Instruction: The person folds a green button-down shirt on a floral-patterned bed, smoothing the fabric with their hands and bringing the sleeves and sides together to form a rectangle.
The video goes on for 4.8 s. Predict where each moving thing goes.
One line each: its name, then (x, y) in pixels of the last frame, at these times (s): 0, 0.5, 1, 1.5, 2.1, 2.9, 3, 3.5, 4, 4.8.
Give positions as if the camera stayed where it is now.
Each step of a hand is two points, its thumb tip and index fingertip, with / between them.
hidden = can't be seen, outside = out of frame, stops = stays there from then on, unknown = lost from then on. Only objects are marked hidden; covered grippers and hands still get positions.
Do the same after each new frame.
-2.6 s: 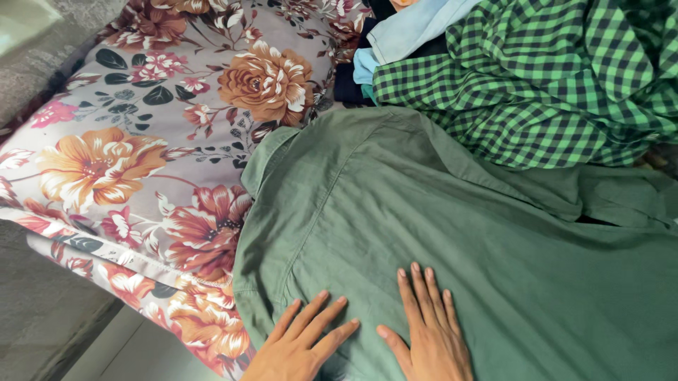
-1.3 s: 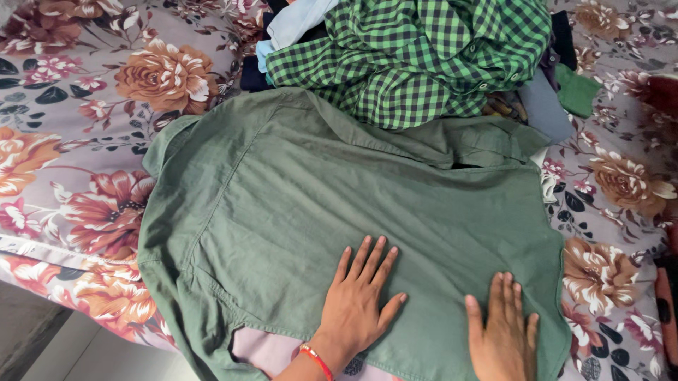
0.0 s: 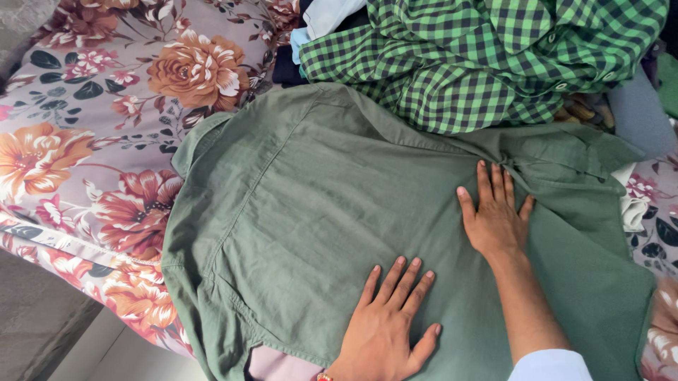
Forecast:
olive green button-down shirt: (397, 233) (388, 226) (385, 230) (383, 234) (382, 233) (382, 240) (382, 238) (384, 242) (384, 245) (382, 235)
left hand: (434, 329)/(427, 272) (434, 327)/(425, 270) (432, 328)/(423, 272) (430, 328)/(423, 272) (427, 327)/(421, 271) (428, 331)/(420, 273) (427, 331)/(419, 273) (428, 334)/(420, 276) outside/(395, 367) outside/(377, 372)
right hand: (460, 190)/(484, 163) (489, 237)/(521, 213) (503, 313)/(543, 282) (464, 355)/(501, 315) (465, 367)/(502, 329) (432, 356)/(460, 315) (459, 364)/(488, 324) (444, 377)/(472, 334) outside outside

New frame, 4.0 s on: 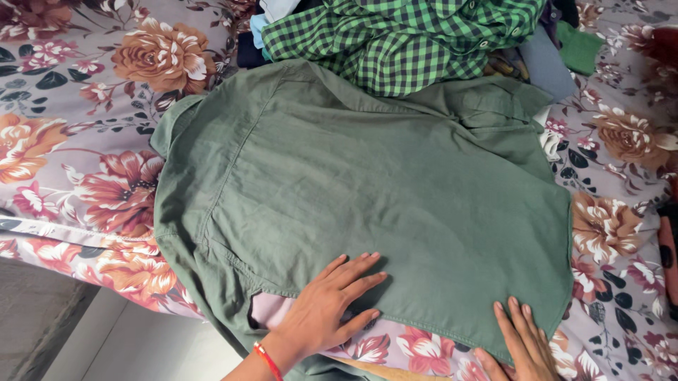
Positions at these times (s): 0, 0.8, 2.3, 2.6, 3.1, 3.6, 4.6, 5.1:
olive green button-down shirt: (362, 190) (359, 183) (361, 160) (359, 158) (356, 156) (359, 151) (362, 162) (365, 159)
left hand: (376, 314)/(385, 275) (364, 301)/(371, 284) (351, 180)/(343, 173) (347, 184)/(343, 173) (349, 179)/(341, 171) (353, 181)/(357, 158) (415, 236)/(416, 200) (414, 237)/(416, 200)
right hand: (481, 349)/(500, 307) (521, 342)/(520, 329) (540, 237)/(551, 253) (542, 235)/(550, 252) (537, 228)/(544, 242) (538, 229)/(545, 245) (548, 226)/(555, 232) (466, 243)/(502, 211)

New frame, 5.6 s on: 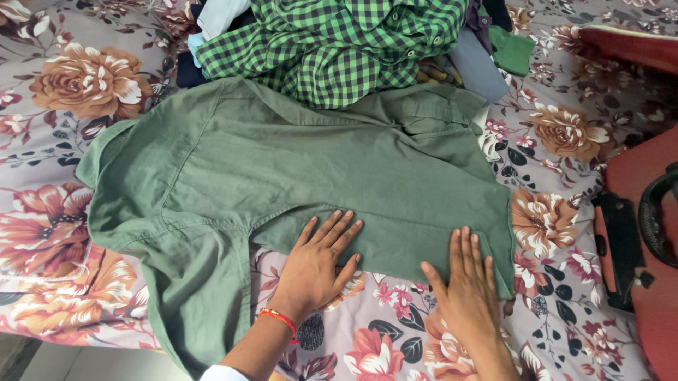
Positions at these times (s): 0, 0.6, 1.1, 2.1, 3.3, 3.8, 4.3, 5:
olive green button-down shirt: (304, 182) (303, 180) (301, 185) (292, 192) (257, 166) (289, 173) (283, 172) (278, 182)
left hand: (355, 257)/(357, 219) (355, 256)/(355, 219) (352, 255)/(353, 218) (175, 364)/(199, 320) (132, 119)/(106, 91) (120, 202)/(112, 205) (102, 187)/(84, 189) (75, 219)/(57, 217)
right hand: (425, 265)/(462, 231) (426, 271)/(463, 240) (393, 271)/(422, 236) (262, 318)/(262, 298) (246, 130)/(249, 84) (255, 246)/(255, 224) (264, 239)/(261, 227) (244, 268)/(244, 258)

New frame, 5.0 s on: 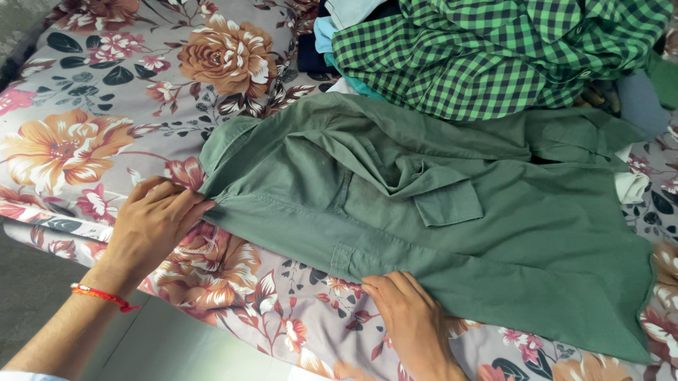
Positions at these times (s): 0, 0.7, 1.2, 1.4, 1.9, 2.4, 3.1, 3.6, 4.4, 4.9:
olive green button-down shirt: (418, 206) (409, 213) (407, 216) (414, 217) (423, 231) (427, 237) (447, 244) (442, 245) (436, 238) (437, 242)
left hand: (210, 210)/(194, 205) (413, 355)/(439, 323) (516, 378)/(540, 345) (523, 380)/(542, 349) outside/(558, 365) outside (362, 298)/(358, 253) (222, 231)/(213, 215) (244, 213)/(231, 222) (240, 210)/(219, 210)
right hand: (370, 293)/(370, 282) (620, 342)/(632, 338) (606, 333)/(610, 331) (625, 336)/(618, 334) outside outside (461, 350)/(495, 304) (367, 319)/(368, 298) (323, 293)/(317, 276) (323, 295)/(316, 279)

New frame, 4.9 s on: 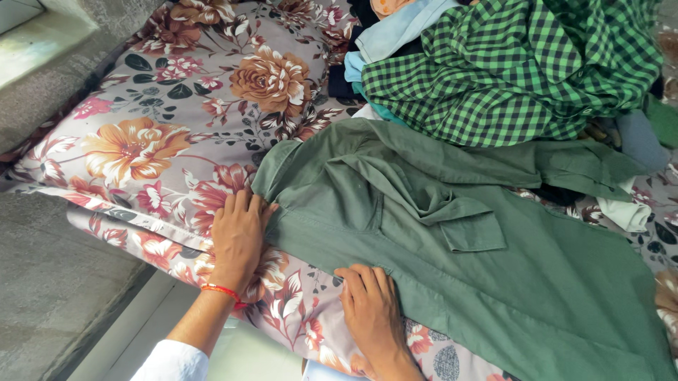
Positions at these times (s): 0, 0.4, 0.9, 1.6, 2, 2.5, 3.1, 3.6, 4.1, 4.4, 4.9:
left hand: (277, 206)/(259, 205) (304, 219)/(292, 188) (349, 232)/(347, 201) (348, 232)/(342, 204) (351, 234)/(338, 207) (340, 232)/(327, 211) (330, 226)/(321, 219) (311, 211)/(310, 219) (304, 210)/(294, 211) (301, 212)/(285, 207) (301, 213)/(279, 206)
right hand: (345, 286)/(340, 271) (347, 287)/(341, 273) (357, 278)/(355, 267) (425, 216)/(431, 199) (538, 245)/(529, 241) (422, 279)/(419, 264) (434, 232)/(432, 223) (398, 194)/(402, 199) (401, 188)/(411, 186) (392, 228)/(396, 219) (498, 262)/(521, 250)

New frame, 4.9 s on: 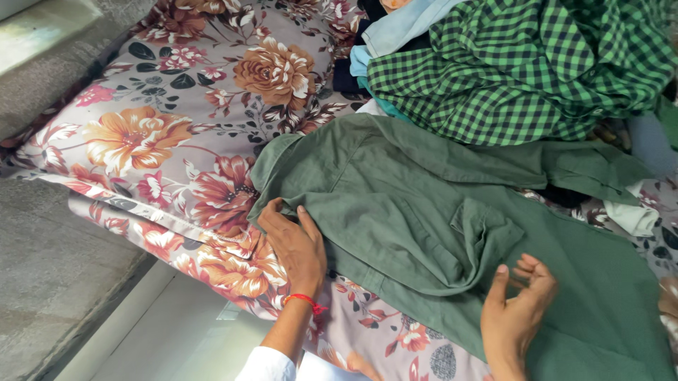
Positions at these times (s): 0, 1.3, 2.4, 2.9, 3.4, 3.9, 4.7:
olive green button-down shirt: (445, 241) (457, 249) (446, 246) (448, 256) (447, 247) stops
left hand: (302, 209)/(279, 201) (433, 321)/(455, 304) (438, 348)/(446, 338) (434, 322)/(439, 304) (428, 317)/(431, 309) (429, 314)/(432, 305) (427, 316)/(432, 300)
right hand: (499, 268)/(522, 257) (537, 271)/(554, 245) outside (513, 308)/(513, 296) (458, 238)/(462, 236) (400, 206)/(406, 202) (389, 191)/(390, 187)

